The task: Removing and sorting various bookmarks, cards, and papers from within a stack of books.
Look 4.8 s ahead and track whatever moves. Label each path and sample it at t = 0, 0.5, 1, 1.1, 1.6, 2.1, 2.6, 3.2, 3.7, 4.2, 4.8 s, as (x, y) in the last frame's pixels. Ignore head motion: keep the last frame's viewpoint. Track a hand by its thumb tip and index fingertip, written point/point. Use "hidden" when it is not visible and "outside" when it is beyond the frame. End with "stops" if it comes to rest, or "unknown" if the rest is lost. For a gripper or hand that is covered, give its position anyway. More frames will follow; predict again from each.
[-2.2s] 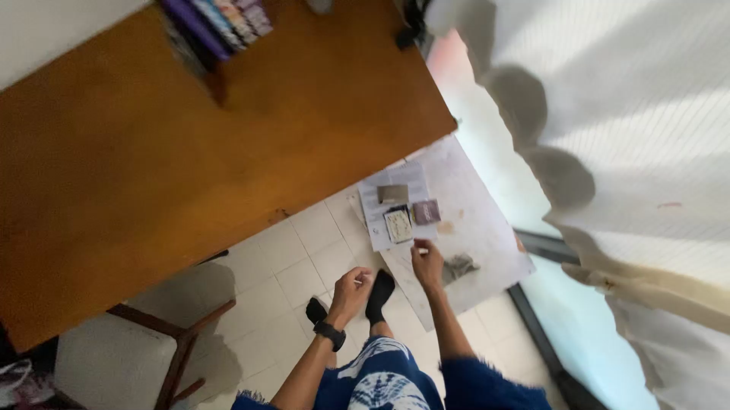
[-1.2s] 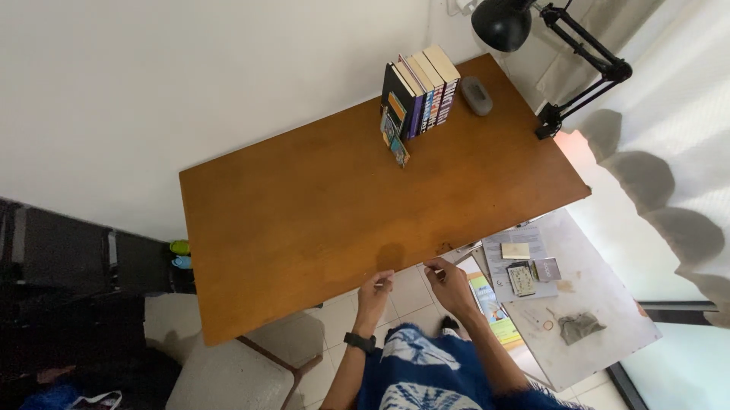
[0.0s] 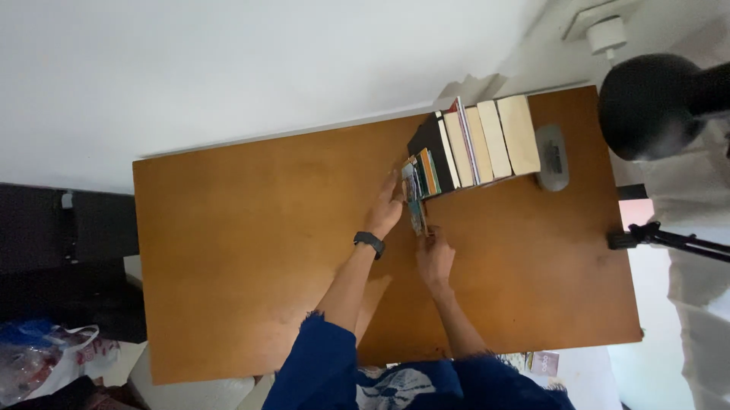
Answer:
blue rainbow-patterned card: (417, 216) (411, 203) (411, 202) (411, 201) (417, 220) (403, 295) (409, 390) outside (549, 368) (550, 339) (547, 362)
left hand: (398, 194)/(394, 169) (404, 208)/(405, 185) (398, 218)/(401, 188) (397, 219)/(401, 190) (394, 218)/(399, 191) (378, 288)/(390, 281) (394, 394)/(395, 389) outside outside outside outside
right hand: (422, 236)/(427, 228) (409, 216)/(417, 214) (412, 216)/(424, 218) (415, 211)/(423, 213) (421, 228)/(425, 232) (419, 293)/(419, 299) outside/(415, 409) outside (557, 382)/(556, 379) (558, 359)/(557, 353) outside

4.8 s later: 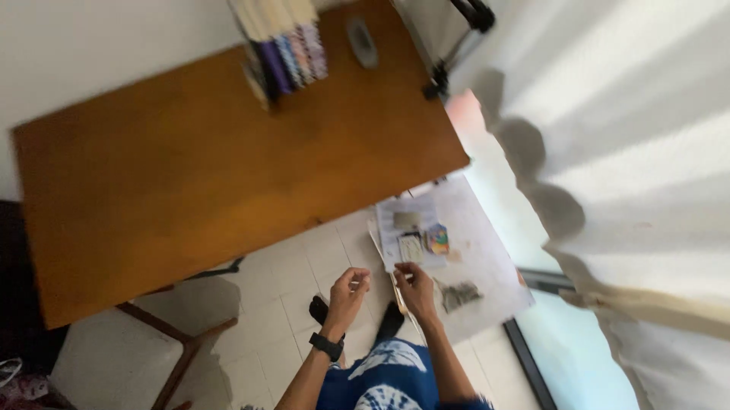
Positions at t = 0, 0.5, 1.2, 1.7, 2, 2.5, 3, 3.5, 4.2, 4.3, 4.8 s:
yellow cartoon card: (259, 93) (259, 93) (259, 93) (259, 93) (259, 93) (237, 98) (237, 122) (246, 214) (357, 287) (381, 284) (424, 236)
left hand: (367, 280)/(369, 275) (235, 280)/(237, 275) (213, 189)/(221, 188) (226, 104)/(236, 113) (213, 92)/(231, 102) (219, 100)/(238, 106) (226, 135)/(233, 131) (227, 220)/(235, 226) (348, 302)/(348, 307) (363, 300)/(362, 301) (389, 277)/(390, 278)
right hand: (398, 273)/(398, 267) (263, 268)/(265, 262) (246, 186)/(249, 183) (244, 111)/(258, 109) (254, 116)/(263, 116) (245, 104)/(250, 107) (242, 121)/(250, 122) (248, 200)/(252, 205) (373, 303)/(371, 306) (398, 298)/(395, 299) (437, 243)/(436, 246)

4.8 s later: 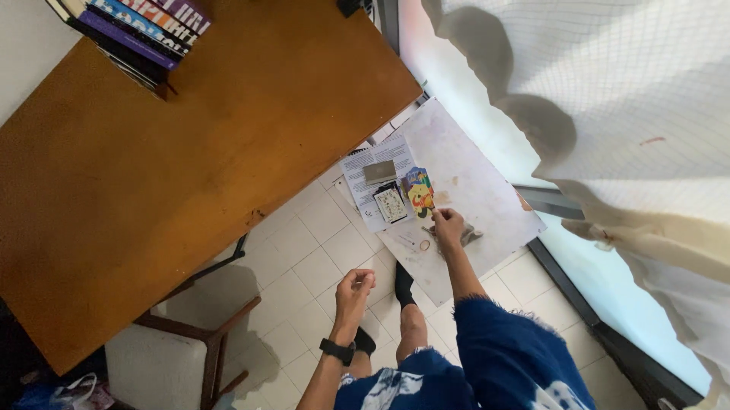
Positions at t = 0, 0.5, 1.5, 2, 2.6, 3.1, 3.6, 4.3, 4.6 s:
red card with white logo: (151, 102) (151, 102) (151, 102) (151, 102) (151, 102) (164, 108) (172, 112) (188, 145) (192, 194)
left hand: (370, 275)/(373, 274) (363, 281)/(366, 279) (190, 335)/(199, 328) (145, 272)/(158, 266) (139, 130)/(153, 122) (122, 102)/(156, 101) (136, 106)/(165, 103) (138, 145)/(156, 140) (146, 210)/(165, 210)
right hand: (434, 209)/(434, 212) (437, 214)/(441, 213) (205, 335)/(211, 322) (165, 273)/(175, 263) (163, 135)/(178, 118) (175, 117)/(187, 111) (157, 113)/(162, 109) (166, 141)/(176, 142) (171, 198)/(183, 196)

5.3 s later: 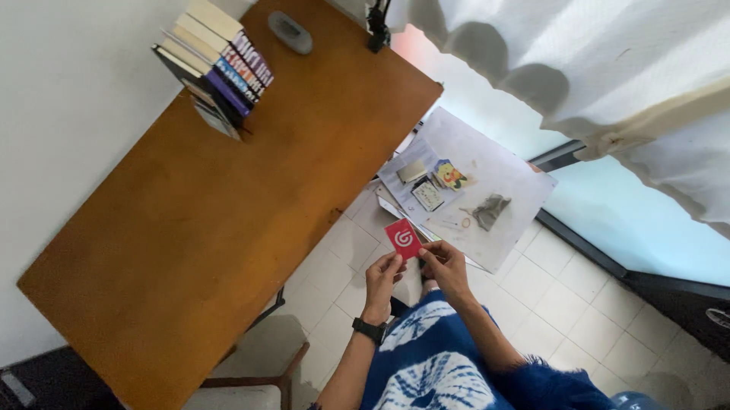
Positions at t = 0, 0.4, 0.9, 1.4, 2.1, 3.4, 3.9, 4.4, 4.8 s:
red card with white logo: (404, 239) (460, 189) (441, 163) (447, 174) stops
gray cloth: (490, 211) (490, 211) (490, 211) (490, 211) (475, 200) (396, 276) (262, 263) (258, 252) (245, 268)
left hand: (397, 256)/(402, 254) (432, 227)/(433, 225) (440, 213)/(441, 212) (442, 218)/(441, 216) (471, 208)/(465, 210) (389, 271)/(397, 275) (243, 283)/(234, 274) (272, 284)/(248, 267) (237, 240)/(234, 230)
right hand: (424, 251)/(422, 250) (474, 194)/(473, 193) (453, 165)/(453, 165) (469, 190)/(467, 186) (484, 202)/(488, 204) (413, 271)/(401, 258) (268, 257)/(254, 250) (275, 275)/(254, 259) (262, 212)/(259, 205)

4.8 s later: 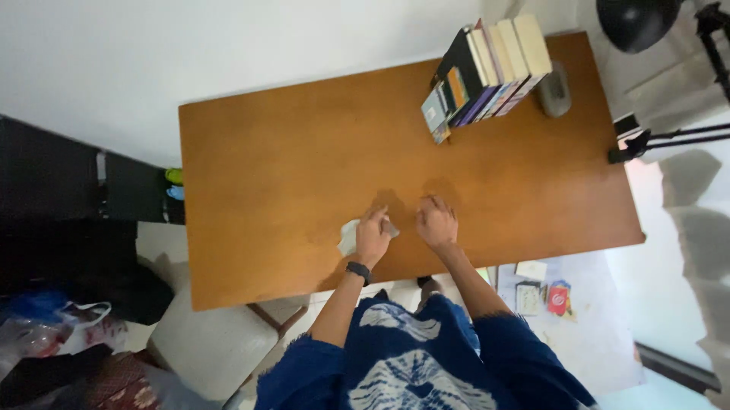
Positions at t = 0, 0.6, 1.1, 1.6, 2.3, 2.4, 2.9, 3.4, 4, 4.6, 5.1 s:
pale teal card with white label: (433, 112) (433, 112) (434, 116) (437, 134) (441, 243) (450, 262) (508, 329) (575, 321) (561, 298) (563, 316) (563, 316)
left hand: (386, 218)/(387, 206) (435, 110)/(430, 110) (433, 118)/(433, 121) (434, 137)/(429, 139) (429, 252)/(429, 243) (439, 271)/(440, 263) (500, 335)/(497, 322) (554, 351)/(549, 343) (550, 341)/(546, 334) (535, 366)/(530, 359) (448, 345)/(451, 339)
right hand: (420, 213)/(422, 204) (451, 138)/(456, 136) (447, 127)/(449, 126) (449, 140)/(453, 139) (463, 261)/(461, 269) (471, 283)/(468, 287) (532, 358)/(526, 356) (596, 337)/(592, 337) (581, 312)/(579, 311) (562, 365)/(559, 358) (495, 339)/(493, 329)

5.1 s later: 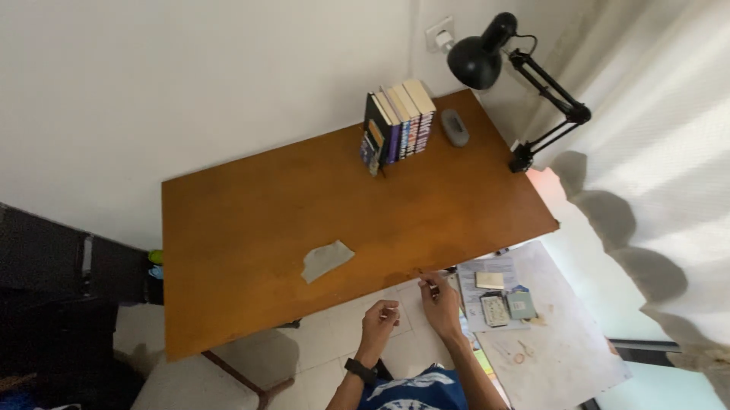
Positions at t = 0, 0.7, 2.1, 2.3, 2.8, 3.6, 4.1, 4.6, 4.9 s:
dark blue illustrated card: hidden (362, 158) (371, 151) (373, 152) (375, 160) (417, 259) (517, 314) (534, 301) (527, 284)
left hand: (398, 311)/(400, 307) (372, 261)/(373, 260) (365, 170)/(368, 176) (365, 170)/(367, 178) (370, 188)/(367, 186) (407, 274)/(407, 280) (476, 330)/(476, 329) (498, 332)/(496, 332) (503, 323)/(501, 322)
right hand: (424, 283)/(422, 278) (378, 212)/(377, 210) (373, 174)/(382, 176) (376, 176)/(384, 178) (380, 183)/(385, 183) (424, 287)/(424, 292) (516, 340)/(513, 342) (526, 315)/(525, 319) (521, 301)/(520, 305)

